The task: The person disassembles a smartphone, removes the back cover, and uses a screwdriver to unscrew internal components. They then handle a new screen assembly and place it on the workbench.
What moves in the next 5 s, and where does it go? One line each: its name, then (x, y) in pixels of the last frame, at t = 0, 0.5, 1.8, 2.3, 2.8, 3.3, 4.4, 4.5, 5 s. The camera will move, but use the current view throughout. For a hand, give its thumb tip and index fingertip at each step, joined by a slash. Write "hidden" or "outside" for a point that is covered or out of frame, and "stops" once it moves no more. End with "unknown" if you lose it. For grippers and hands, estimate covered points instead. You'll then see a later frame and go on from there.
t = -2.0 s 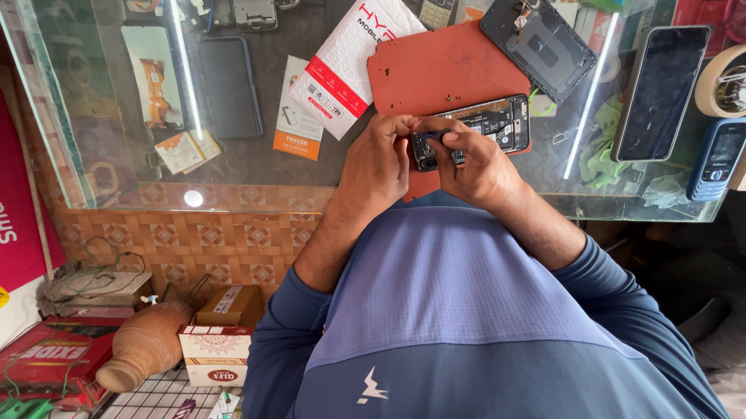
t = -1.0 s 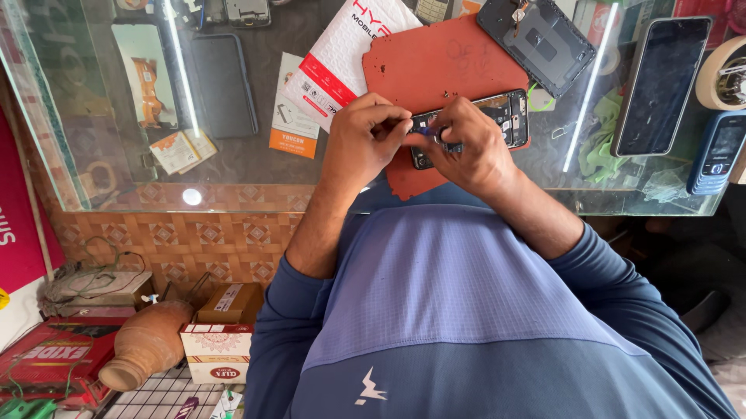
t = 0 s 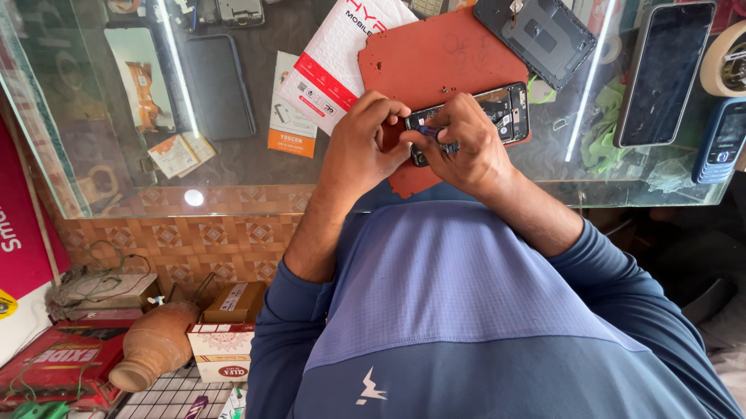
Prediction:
blue precision screwdriver: (430, 133) (427, 135) (544, 125) (527, 129) (475, 162) (460, 169) (427, 150) (422, 152) (419, 155)
left hand: (410, 146)/(404, 116) (413, 140)/(406, 115) (424, 93)/(416, 90) (401, 100)/(392, 78) (418, 164)/(384, 150) (416, 161)/(382, 150) (408, 159)/(386, 128) (421, 172)/(387, 116) (425, 160)/(388, 111)
right hand: (407, 136)/(440, 127) (419, 140)/(437, 141) (517, 127)/(590, 124) (502, 131)/(570, 123) (451, 165)/(509, 165) (437, 169)/(486, 173) (415, 158)/(440, 158) (418, 160)/(437, 156) (402, 171)/(423, 159)

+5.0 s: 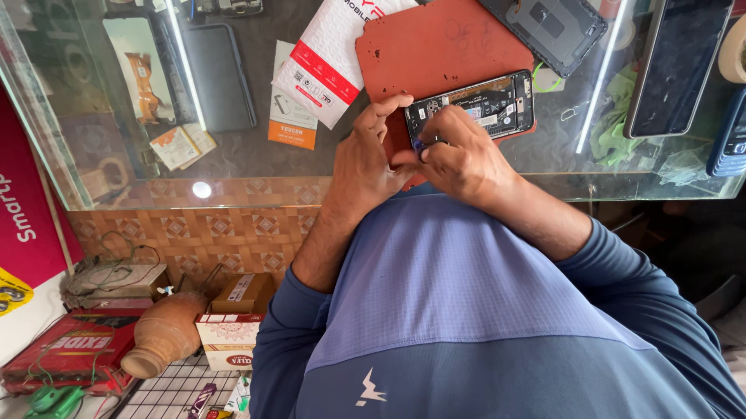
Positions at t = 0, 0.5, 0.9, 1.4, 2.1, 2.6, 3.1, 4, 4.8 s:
blue precision screwdriver: (420, 147) (423, 145) (419, 150) (419, 141) (645, 83) (621, 93) (550, 121) (489, 159) (461, 138)
left hand: (427, 152)/(388, 102) (429, 155)/(386, 103) (428, 154)/(384, 106) (426, 156)/(387, 101) (394, 102)/(395, 92) (389, 88)/(390, 95) (392, 92)/(385, 91) (440, 157)/(412, 132) (434, 133)/(406, 107)
right hand: (402, 164)/(424, 151) (401, 158)/(430, 152) (423, 164)/(427, 162) (425, 146)/(432, 149) (594, 81)/(716, 81) (577, 93)/(681, 86) (515, 129)/(595, 110) (462, 160)/(528, 163) (450, 139)/(480, 139)

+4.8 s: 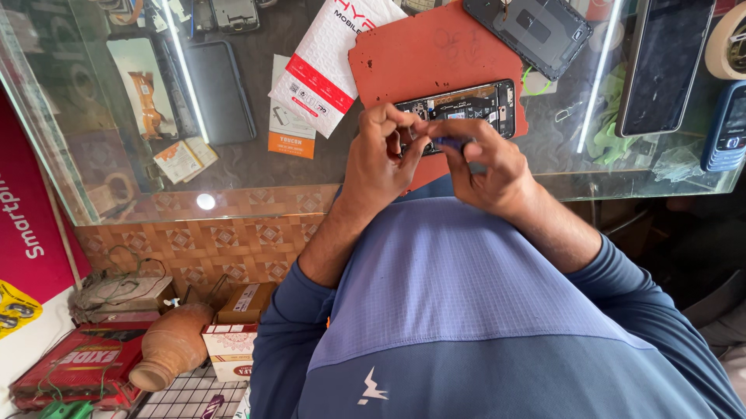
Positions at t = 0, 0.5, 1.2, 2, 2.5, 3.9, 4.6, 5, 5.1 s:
blue precision screwdriver: (450, 142) (442, 124) (443, 120) (442, 120) (442, 118) (616, 46) (615, 35) (582, 86) (574, 95)
left hand: (426, 137)/(398, 114) (410, 134)/(406, 106) (409, 148)/(405, 127) (427, 162)/(427, 144) (428, 162)/(419, 140) (425, 169)/(404, 120) (480, 34)/(478, 24) (492, 15)/(486, 16) (491, 9)/(489, 5)
right hand: (441, 143)/(467, 142) (444, 129)/(455, 118) (431, 129)/(462, 113) (438, 129)/(458, 112) (430, 140)/(460, 127) (613, 72)/(622, 60) (604, 48)/(647, 10) (569, 97)/(640, 66) (561, 101)/(627, 78)

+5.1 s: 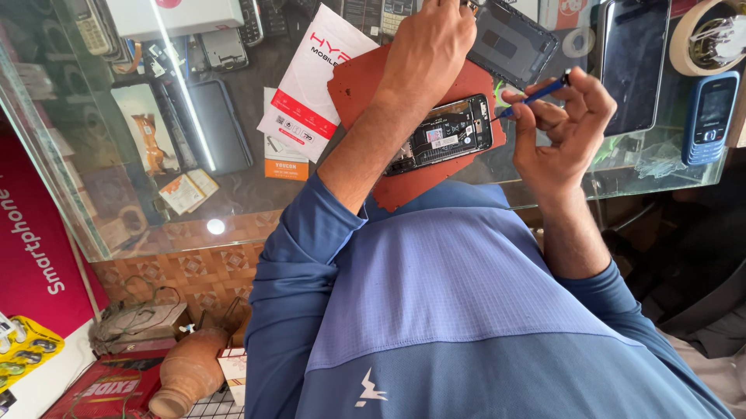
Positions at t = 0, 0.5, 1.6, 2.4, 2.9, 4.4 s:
blue precision screwdriver: (534, 97) (502, 124) (440, 163) (399, 145) (399, 152) (394, 160)
dark gray phone back cover: (504, 38) (482, 30) stops
left hand: (453, 22)/(450, 19) (409, 121)/(395, 114) (412, 156)/(387, 139) (383, 151)/(368, 131) (379, 156)/(372, 137) (400, 172)/(361, 120)
right hand: (524, 103)/(579, 77) (486, 136)/(547, 107) (428, 167)/(459, 163) (404, 149)/(405, 138) (414, 155)/(407, 149) (391, 170)/(405, 165)

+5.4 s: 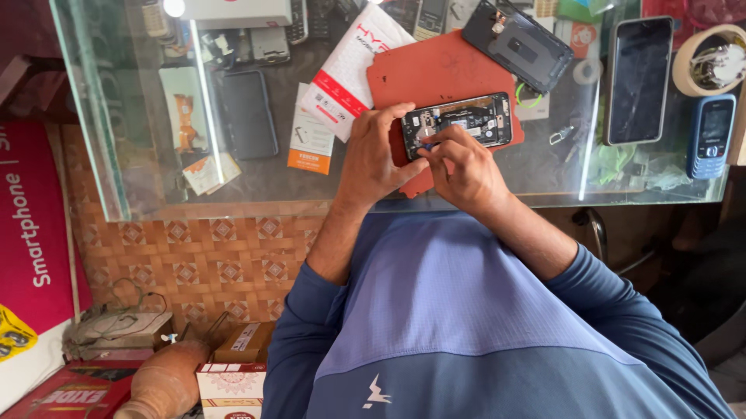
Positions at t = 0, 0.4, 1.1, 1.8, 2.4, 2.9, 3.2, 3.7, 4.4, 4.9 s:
opened black smartphone: (457, 127) (445, 129) (426, 151) (426, 151) (426, 151) (426, 151) (426, 151) (426, 151) (488, 168) (505, 151)
blue precision screwdriver: (428, 147) (436, 150) (444, 154) (454, 147) (471, 137) (459, 138) (546, 167) (536, 199) (599, 148) (614, 104)
white and red HYPE LCD package: (356, 72) (356, 72) (356, 72) (356, 72) (362, 63) (376, 58) (339, 44) (323, 78) stops
left hand: (428, 160)/(404, 107) (425, 164)/(399, 109) (385, 171)/(372, 130) (378, 167)/(367, 128) (372, 167)/(365, 130) (355, 146)/(353, 114) (306, 126)/(286, 97) (375, 201)/(363, 156) (455, 198)/(452, 128) (466, 184)/(460, 118)
right hand: (424, 152)/(440, 147) (426, 148)/(456, 137) (432, 146)/(456, 149) (443, 147)/(460, 141) (453, 139)/(486, 127) (449, 144)/(476, 129) (528, 171)/(579, 174) (531, 198)/(568, 194) (591, 150)/(642, 128) (605, 113)/(645, 77)

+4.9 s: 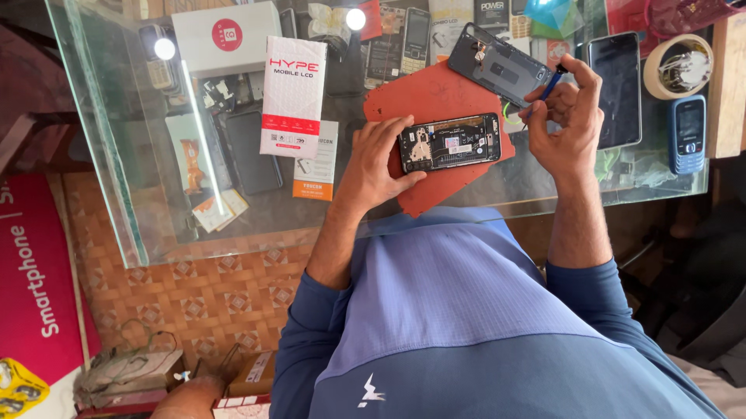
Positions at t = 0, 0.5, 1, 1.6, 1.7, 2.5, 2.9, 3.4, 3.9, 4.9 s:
opened black smartphone: (450, 142) (450, 136) (447, 120) (449, 125) (452, 127) (450, 127) (445, 123) (451, 116) (445, 118) (441, 132)
blue precision screwdriver: (547, 91) (521, 112) (495, 107) (501, 135) (507, 137) (536, 140) (537, 139) (540, 133) (526, 130) (554, 64)
left hand: (424, 178)/(408, 116) (432, 175)/(413, 102) (421, 146)/(395, 93) (404, 121)/(396, 91) (405, 123)/(398, 92) (374, 116)/(371, 94) (367, 117)/(364, 97) (408, 138)/(384, 86) (409, 140)/(390, 96) (409, 115)/(397, 100)
right hand: (541, 100)/(568, 63) (497, 123)/(509, 82) (469, 142)/(489, 98) (485, 154)/(488, 135) (491, 158)/(494, 138) (553, 153)/(514, 141) (554, 161)/(512, 142) (520, 161)/(510, 146) (510, 159)/(503, 138) (514, 110)/(554, 54)

